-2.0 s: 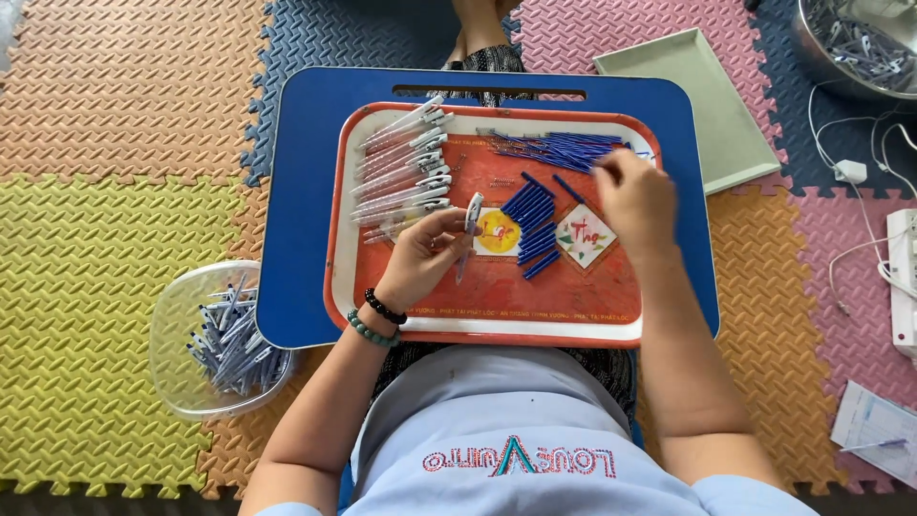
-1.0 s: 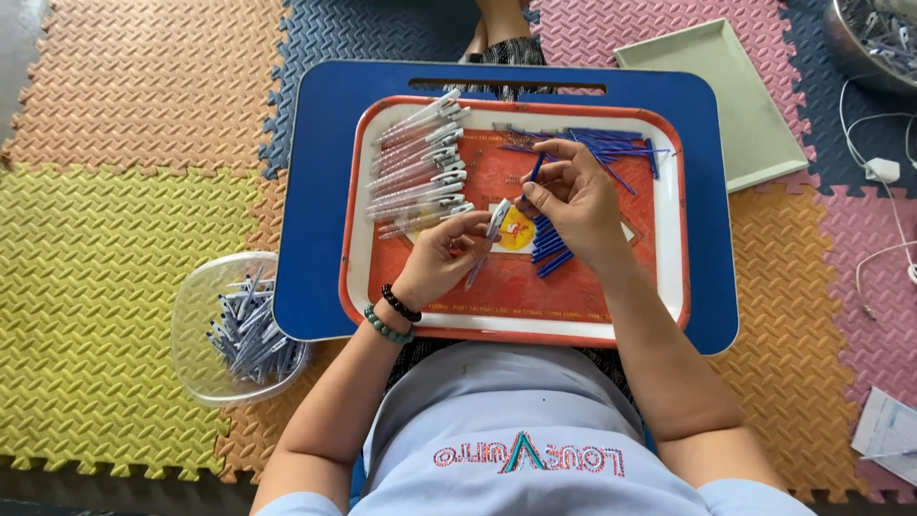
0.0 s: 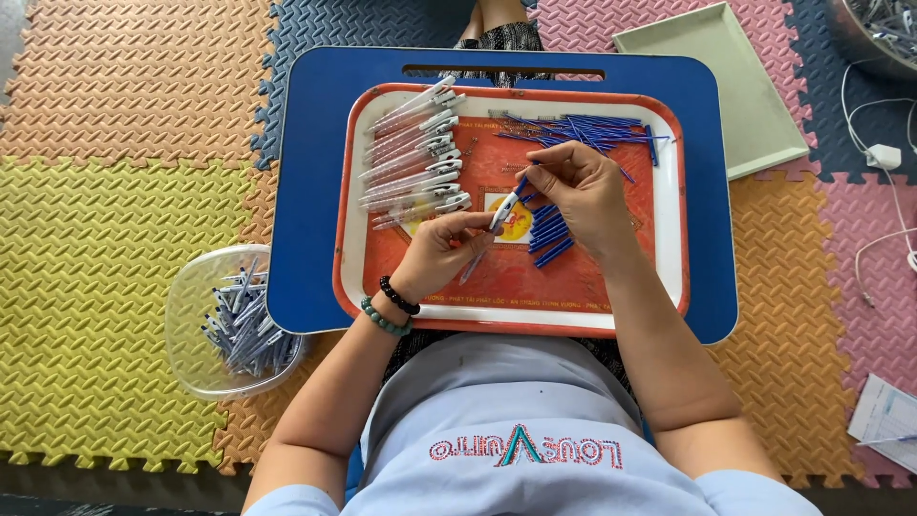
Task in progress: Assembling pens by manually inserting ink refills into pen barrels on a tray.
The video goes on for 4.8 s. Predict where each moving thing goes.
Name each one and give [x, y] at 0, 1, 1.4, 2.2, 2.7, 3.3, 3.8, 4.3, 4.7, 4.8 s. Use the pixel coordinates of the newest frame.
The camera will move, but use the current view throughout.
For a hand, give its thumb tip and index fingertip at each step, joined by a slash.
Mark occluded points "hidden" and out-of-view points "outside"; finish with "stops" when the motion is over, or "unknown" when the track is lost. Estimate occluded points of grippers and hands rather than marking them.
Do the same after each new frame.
clear pen barrel with white clip: hidden hidden hidden [425, 212] [424, 208] [486, 216] [490, 219] [484, 212] stops
thin blue ink refill: hidden hidden hidden hidden hidden hidden hidden [574, 157] [556, 160] [553, 162]
left hand: [491, 241]/[496, 218] [485, 235]/[489, 214] [480, 231]/[483, 211] [255, 244]/[241, 228] [424, 210]/[422, 199] [485, 227]/[490, 216] [485, 225]/[494, 216] [483, 220]/[487, 211] [483, 220]/[488, 204] [483, 220]/[487, 203]
right hand: [531, 168]/[534, 156] [519, 186]/[516, 186] [520, 181]/[516, 177] [468, 156]/[469, 156] [515, 161]/[508, 147] [528, 167]/[535, 156] [536, 166]/[534, 163] [597, 168]/[600, 167] [575, 157]/[568, 157] [572, 158]/[565, 159]

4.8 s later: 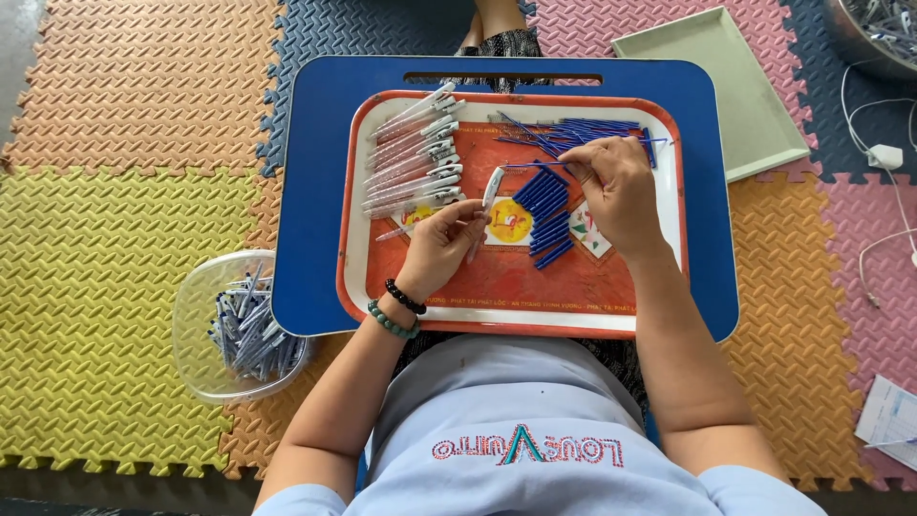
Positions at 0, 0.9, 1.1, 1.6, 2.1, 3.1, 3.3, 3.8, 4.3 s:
clear pen barrel with white clip: [483, 211] [502, 221] [498, 219] [495, 218] [493, 214] [475, 209] [475, 210] stops
short blue pen tube: hidden hidden hidden hidden [593, 165] [589, 167] [589, 168] [546, 165] [544, 172]
right hand: [570, 159]/[562, 160] [543, 158]/[550, 146] [527, 179]/[528, 172] [617, 170]/[620, 158] [619, 169]/[621, 167] [604, 185]/[605, 176] [600, 176]/[602, 167] [552, 170]/[553, 164] [557, 174]/[556, 170]

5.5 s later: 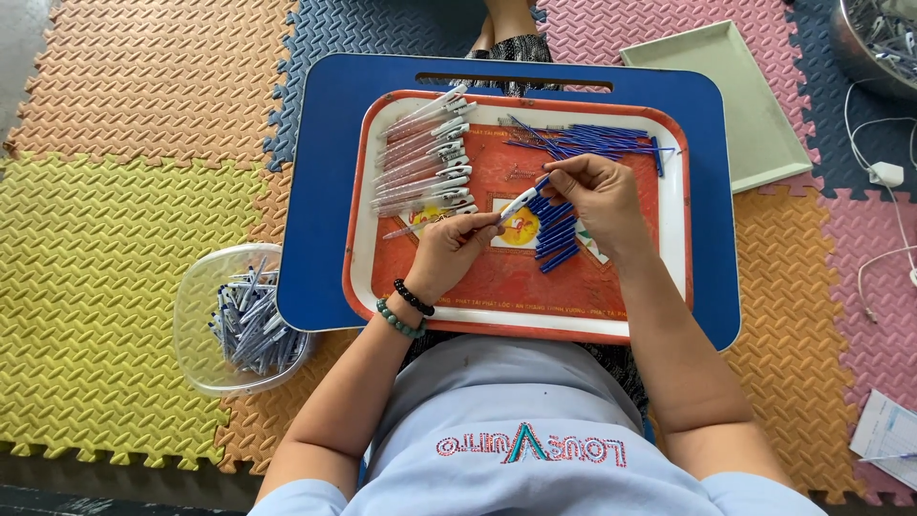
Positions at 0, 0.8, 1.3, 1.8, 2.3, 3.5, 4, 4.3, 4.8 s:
clear pen barrel with white clip: [497, 221] [494, 219] [494, 218] [491, 212] [229, 264] hidden hidden hidden hidden
clear pen barrel with white clip: [424, 224] [424, 224] [424, 224] [424, 224] [424, 224] [493, 199] [502, 208] [502, 210] [498, 215]
left hand: [493, 227]/[500, 213] [491, 223]/[498, 210] [493, 225]/[499, 209] [484, 217]/[490, 204] [234, 271]/[230, 265] [483, 214]/[492, 195] [489, 224]/[500, 208] stops
right hand: [552, 173]/[553, 168] [536, 182]/[532, 185] [536, 180]/[536, 192] [536, 168]/[535, 176] [532, 163]/[536, 161] [538, 157]/[543, 145] [542, 160]/[551, 151] [542, 165]/[550, 155] [545, 171]/[541, 169]

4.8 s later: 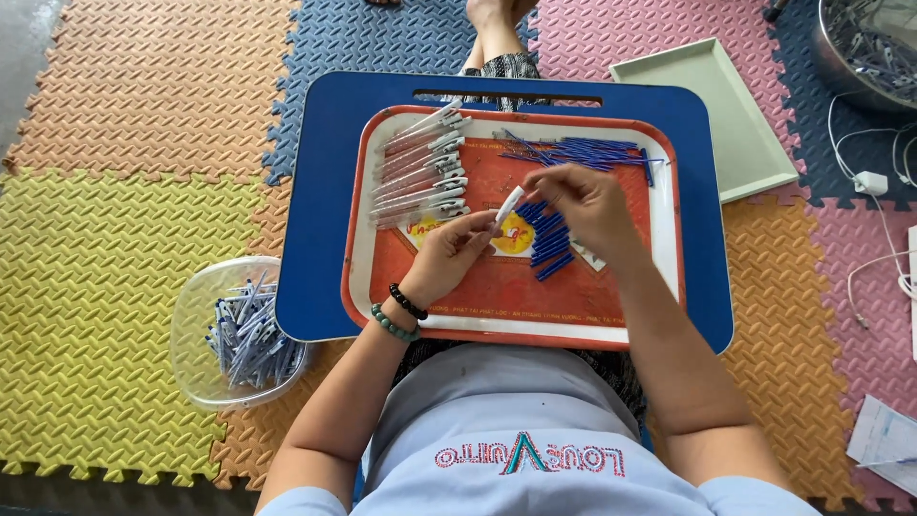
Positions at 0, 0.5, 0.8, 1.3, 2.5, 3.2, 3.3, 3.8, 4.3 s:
clear pen barrel with white clip: [494, 225] [471, 214] [472, 215] [466, 214] [486, 228] stops
thin blue ink refill: hidden [561, 173] [561, 175] [563, 178] [559, 192] hidden hidden hidden hidden
short blue pen tube: hidden hidden hidden hidden [574, 198] [574, 198] [570, 193] [542, 202] [542, 193]
left hand: [487, 234]/[497, 214] [471, 224]/[473, 202] [468, 222]/[472, 202] [460, 218]/[466, 199] [488, 236]/[495, 217] stops
right hand: [540, 181]/[536, 179] [593, 195]/[593, 192] [590, 192]/[590, 190] [594, 199]/[598, 198] [579, 190]/[575, 184] [590, 217]/[594, 211] [587, 210]/[590, 205] [554, 203]/[554, 200] [556, 186]/[559, 180]

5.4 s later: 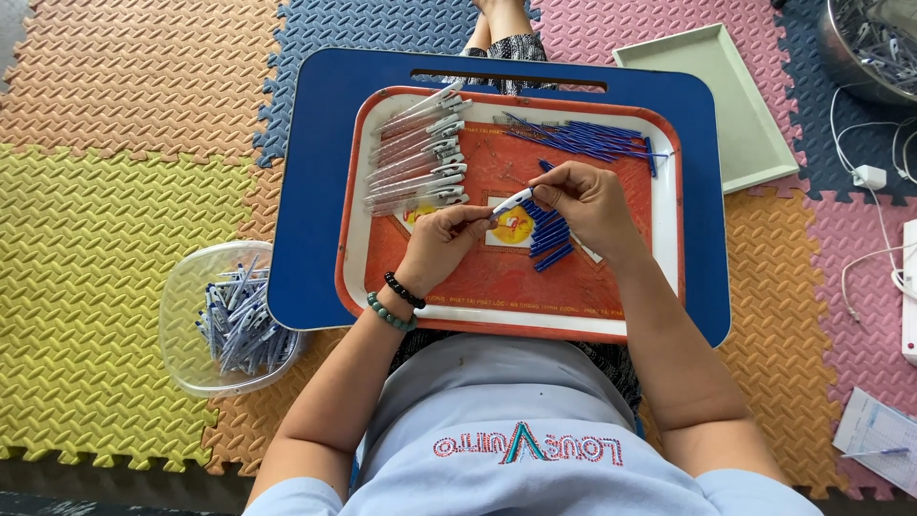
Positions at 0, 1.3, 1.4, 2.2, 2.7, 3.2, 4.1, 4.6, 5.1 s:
clear pen barrel with white clip: hidden hidden hidden [424, 194] [509, 211] [506, 214] [483, 214] [486, 213] [493, 221]
left hand: [486, 222]/[493, 209] [208, 287]/[199, 278] [207, 271]/[194, 256] [432, 197]/[438, 181] [506, 217]/[506, 199] [507, 221]/[508, 200] [493, 214]/[491, 193] [493, 214]/[495, 196] [499, 220]/[502, 206]
right hand: [536, 189]/[536, 183] [519, 173]/[523, 169] [520, 172]/[527, 170] [536, 181]/[535, 170] [540, 170]/[548, 162] [531, 184]/[533, 176] [592, 199]/[593, 198] [590, 185]/[588, 184] [592, 172]/[599, 162]

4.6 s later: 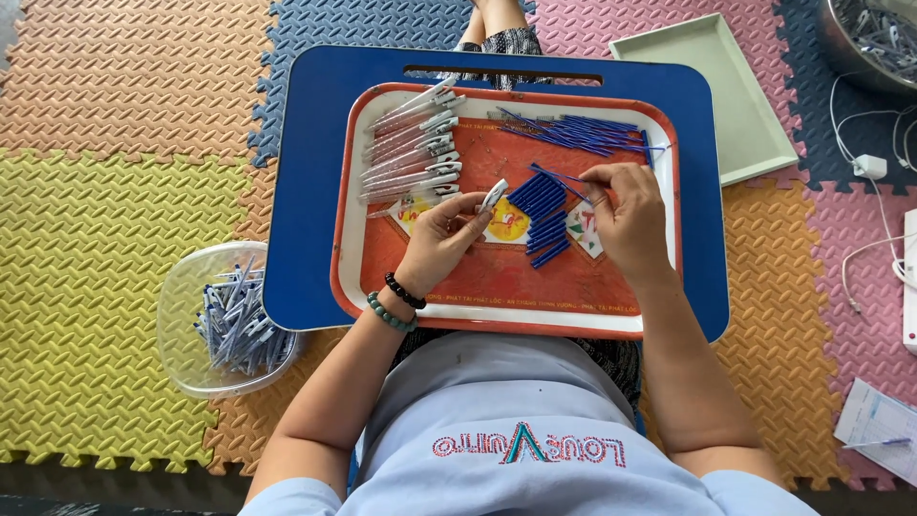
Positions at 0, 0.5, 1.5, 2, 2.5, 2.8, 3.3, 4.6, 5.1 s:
clear pen barrel with white clip: [479, 215] [486, 223] [480, 218] [479, 218] [481, 223] [485, 225] [486, 221] [486, 216] [460, 206]
thin blue ink refill: [567, 176] [561, 178] [486, 170] [481, 164] hidden hidden hidden hidden hidden
short blue pen tube: hidden [545, 174] [539, 179] [536, 159] [516, 159] [520, 163] [521, 164] hidden hidden
left hand: [486, 216]/[488, 197] [492, 222]/[495, 208] [479, 214]/[482, 191] [475, 211]/[479, 189] [484, 216]/[486, 193] [489, 222]/[493, 197] [486, 221]/[490, 198] [483, 220]/[485, 205] [454, 211]/[458, 195]
right hand: [584, 185]/[581, 184] [585, 173]/[591, 162] [542, 183]/[543, 177] [530, 164]/[532, 140] [510, 168]/[504, 141] [525, 151]/[527, 133] [531, 156]/[527, 136] [517, 174]/[514, 173] [520, 159]/[517, 160]

